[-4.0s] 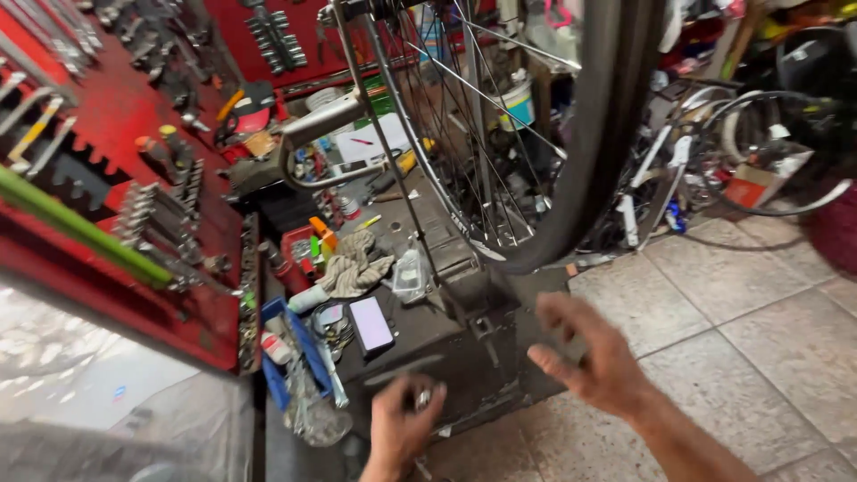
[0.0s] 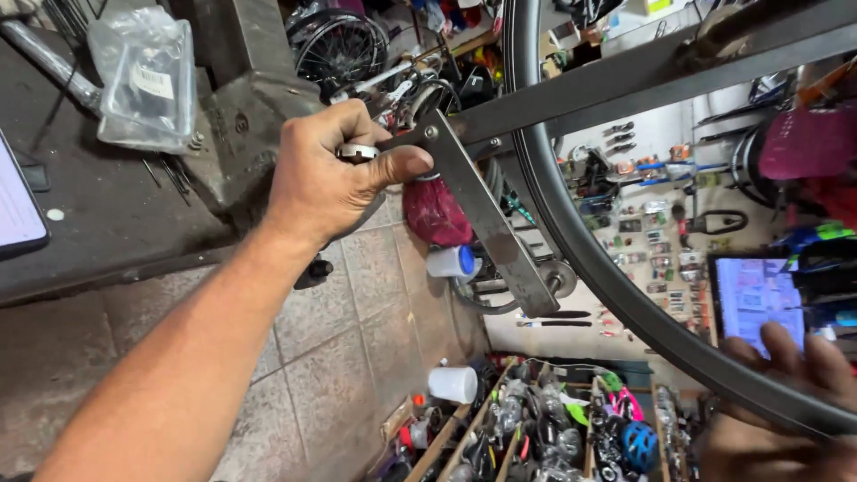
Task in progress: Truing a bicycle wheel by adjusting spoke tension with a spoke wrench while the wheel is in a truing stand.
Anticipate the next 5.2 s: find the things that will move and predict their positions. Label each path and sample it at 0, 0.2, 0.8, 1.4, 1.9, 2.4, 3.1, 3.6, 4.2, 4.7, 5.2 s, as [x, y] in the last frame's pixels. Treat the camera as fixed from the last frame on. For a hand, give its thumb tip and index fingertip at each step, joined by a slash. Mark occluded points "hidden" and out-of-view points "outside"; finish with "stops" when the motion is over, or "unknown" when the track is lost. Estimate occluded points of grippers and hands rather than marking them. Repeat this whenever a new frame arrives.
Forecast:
round metal spoke wrench: [356, 153] [362, 154] [358, 147] [355, 143] [350, 141] [348, 136] outside outside outside outside outside
black spoked bicycle wheel: [683, 174] [700, 164] [709, 153] [707, 145] [699, 140] [719, 128] outside outside outside outside outside
left hand: [425, 160]/[356, 161] [429, 165]/[362, 164] [424, 158]/[357, 159] [419, 151]/[357, 155] [413, 146]/[357, 150] [402, 132]/[345, 147] outside outside outside outside outside
right hand: [829, 388]/[828, 348] outside/[823, 371] [829, 384]/[777, 372] [746, 373]/[729, 338] outside/[799, 371] [813, 387]/[794, 382] outside outside outside outside outside

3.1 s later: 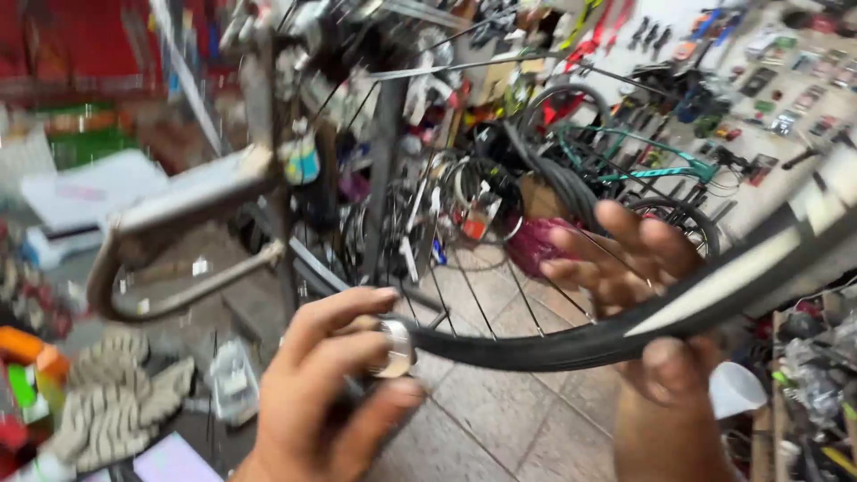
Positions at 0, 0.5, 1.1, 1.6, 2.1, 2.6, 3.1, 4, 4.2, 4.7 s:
round metal spoke wrench: [392, 348] outside outside outside [772, 95] [816, 51] outside outside outside outside
black spoked bicycle wheel: [482, 134] outside [548, 11] [572, 54] [650, 57] [634, 29] [542, 1] outside outside [638, 4]
left hand: [400, 383]/[388, 351] outside outside outside [791, 134]/[807, 92] outside/[760, 60] outside outside outside outside
right hand: [660, 349]/[650, 230] [737, 268]/[745, 144] [772, 253]/[793, 113] [756, 257]/[785, 124] [826, 253]/outside [842, 254]/[809, 124] [742, 232]/[744, 114] [810, 255]/[801, 108] [792, 248]/[790, 104] [798, 242]/[788, 96]

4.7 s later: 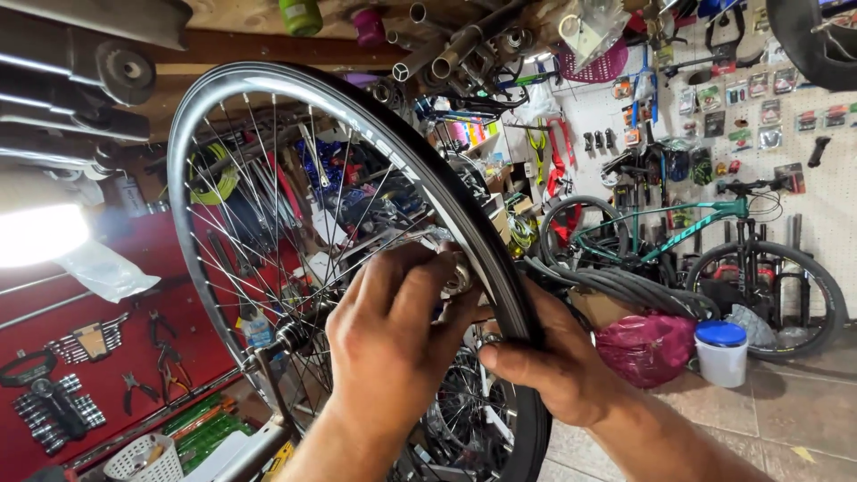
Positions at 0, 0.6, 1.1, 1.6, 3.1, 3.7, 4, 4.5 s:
round metal spoke wrench: [455, 277] [450, 268] [446, 261] [414, 268] [414, 258] [466, 284] [471, 275] [449, 280]
left hand: [475, 280]/[449, 261] [468, 265]/[457, 248] [441, 266]/[443, 244] [448, 298]/[427, 274] [427, 278]/[416, 258] [481, 289]/[452, 275] [484, 297]/[470, 263] [447, 296]/[441, 261]
right hand: [489, 352]/[465, 274] [487, 346]/[464, 256] [481, 342]/[472, 242] [488, 363]/[463, 294] [487, 380]/[458, 299] [493, 360]/[475, 292] [492, 365]/[480, 259] [480, 353]/[479, 260]

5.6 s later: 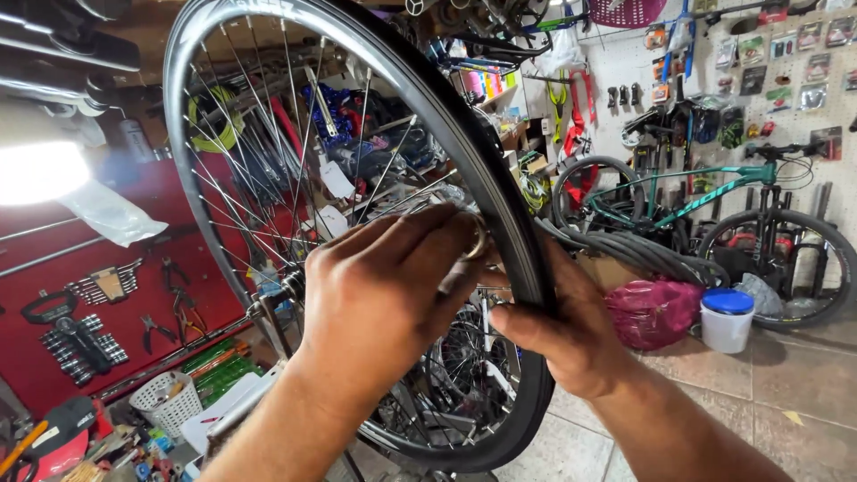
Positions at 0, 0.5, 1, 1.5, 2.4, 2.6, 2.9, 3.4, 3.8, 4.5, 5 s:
round metal spoke wrench: [473, 240] [454, 228] [453, 231] [252, 470] outside outside outside [406, 400] [468, 276] [488, 267] [462, 246]
black spoked bicycle wheel: [335, 241] [338, 244] [320, 254] [394, 277] [386, 361] [399, 348] [371, 370] [338, 286] [335, 278] [360, 290] [357, 287]
left hand: [485, 255]/[472, 231] [463, 262]/[446, 210] [440, 221]/[451, 219] outside outside outside outside [415, 435]/[408, 407] [491, 294]/[470, 258] [494, 284]/[491, 251] [464, 244]/[468, 236]
right hand: [499, 315]/[487, 232] [488, 315]/[477, 186] [491, 276]/[491, 221] [558, 276]/[538, 265] [499, 396]/[452, 376] [506, 370]/[509, 385] [442, 361]/[449, 436] [535, 366]/[483, 271] [516, 334]/[486, 268] [525, 342]/[510, 242] [526, 367]/[500, 260]

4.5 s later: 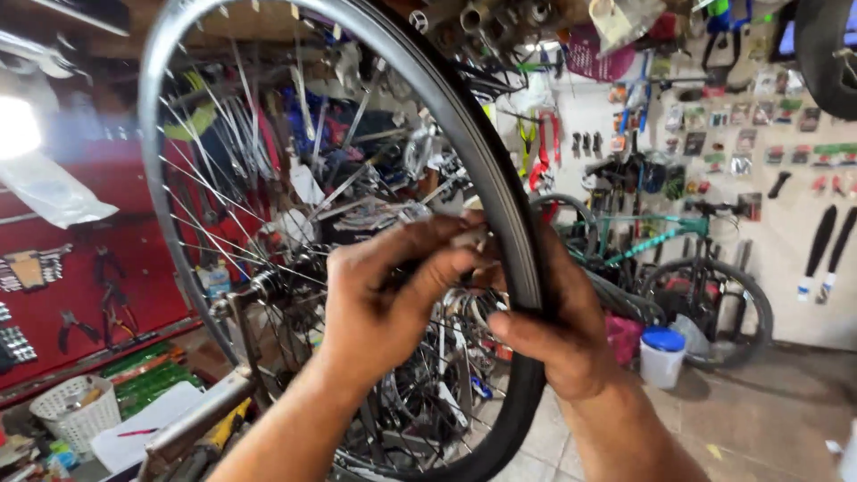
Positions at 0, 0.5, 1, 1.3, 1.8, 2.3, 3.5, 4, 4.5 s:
round metal spoke wrench: [470, 240] [443, 220] [476, 247] [481, 241] [461, 247] [436, 205] [479, 253] [477, 249] [461, 232]
black spoked bicycle wheel: [328, 254] [325, 252] [322, 255] [322, 254] [320, 258] [322, 267] [355, 252] [373, 249] [363, 253]
left hand: [475, 256]/[473, 226] [447, 215]/[449, 212] [490, 265]/[475, 235] [494, 251]/[477, 224] [472, 269]/[476, 234] [445, 225]/[433, 202] [490, 275]/[471, 233] [487, 282]/[491, 233] [454, 234]/[450, 220]
right hand: [501, 323]/[492, 222] [499, 349]/[479, 242] [502, 333]/[480, 261] [502, 329]/[482, 252] [492, 333]/[491, 208] [492, 358]/[470, 246] [500, 338]/[476, 266] [507, 333]/[513, 219] [516, 387]/[485, 263]

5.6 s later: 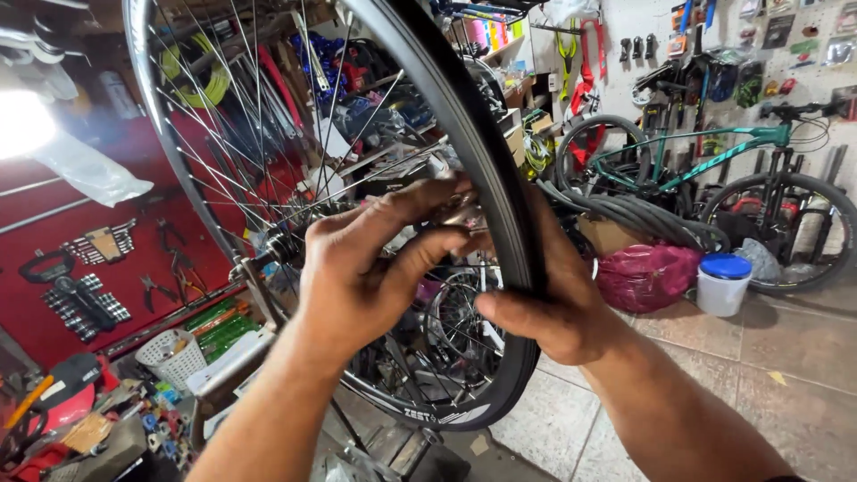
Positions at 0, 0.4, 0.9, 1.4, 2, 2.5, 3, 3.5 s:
round metal spoke wrench: [459, 210] [464, 204] [252, 323] outside outside outside outside outside
black spoked bicycle wheel: [328, 208] [332, 206] [411, 228] [549, 229] [526, 265] [486, 321] [501, 311] [525, 288]
left hand: [467, 247]/[459, 185] [451, 208]/[458, 183] [290, 345]/[261, 336] outside outside outside outside outside
right hand: [488, 297]/[485, 177] [490, 282]/[511, 190] [569, 331]/[545, 292] outside outside [566, 408]/[577, 342] [570, 373]/[584, 330] [644, 365]/[640, 287]

